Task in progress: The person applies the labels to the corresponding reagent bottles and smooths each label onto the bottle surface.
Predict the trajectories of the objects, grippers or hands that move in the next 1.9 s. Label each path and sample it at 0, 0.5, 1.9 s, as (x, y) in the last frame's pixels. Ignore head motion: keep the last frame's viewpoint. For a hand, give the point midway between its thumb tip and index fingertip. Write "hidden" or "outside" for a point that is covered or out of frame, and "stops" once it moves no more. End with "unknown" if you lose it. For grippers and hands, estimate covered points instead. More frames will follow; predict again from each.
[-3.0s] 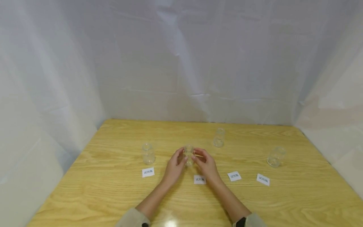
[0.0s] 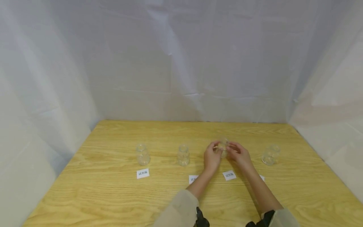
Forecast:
small clear glass bottle: (223, 148) (227, 153) (230, 155)
right hand: (221, 143) (225, 148) (231, 147)

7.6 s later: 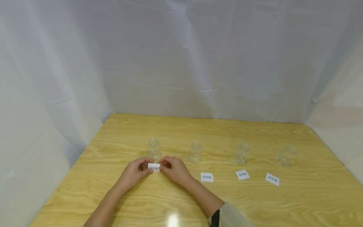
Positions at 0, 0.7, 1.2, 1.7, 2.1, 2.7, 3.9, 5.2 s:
white printed label: (154, 168) (158, 167) (160, 167) (161, 169) (160, 169) (158, 168) (159, 167) (162, 166)
right hand: (156, 164) (159, 161) (159, 160) (159, 160) (157, 160) (155, 166) (158, 165) (164, 162)

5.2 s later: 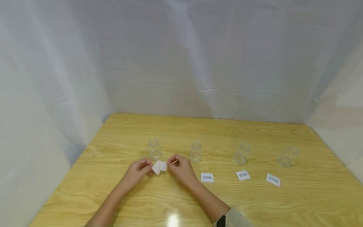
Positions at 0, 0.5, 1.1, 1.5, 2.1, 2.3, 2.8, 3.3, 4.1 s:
left hand: (149, 165) (147, 163) (144, 164) (147, 168) (147, 169) (147, 169) (148, 167) (159, 166) (159, 166)

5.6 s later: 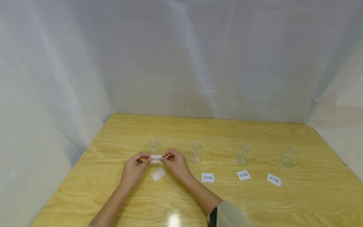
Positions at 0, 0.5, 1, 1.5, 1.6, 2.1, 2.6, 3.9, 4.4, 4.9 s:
left hand: (147, 157) (145, 156) (144, 150) stops
right hand: (158, 157) (155, 156) (155, 157) (156, 156) (156, 156) (155, 154) (156, 154) (157, 150) (155, 149) (154, 150)

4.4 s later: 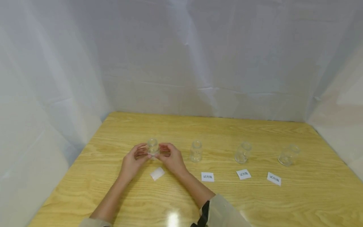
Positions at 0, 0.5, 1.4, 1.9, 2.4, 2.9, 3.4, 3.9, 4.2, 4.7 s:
left hand: (145, 149) (146, 149) (145, 148) (146, 150) (146, 151) (145, 151) (146, 150) (145, 150) (144, 149) (137, 147)

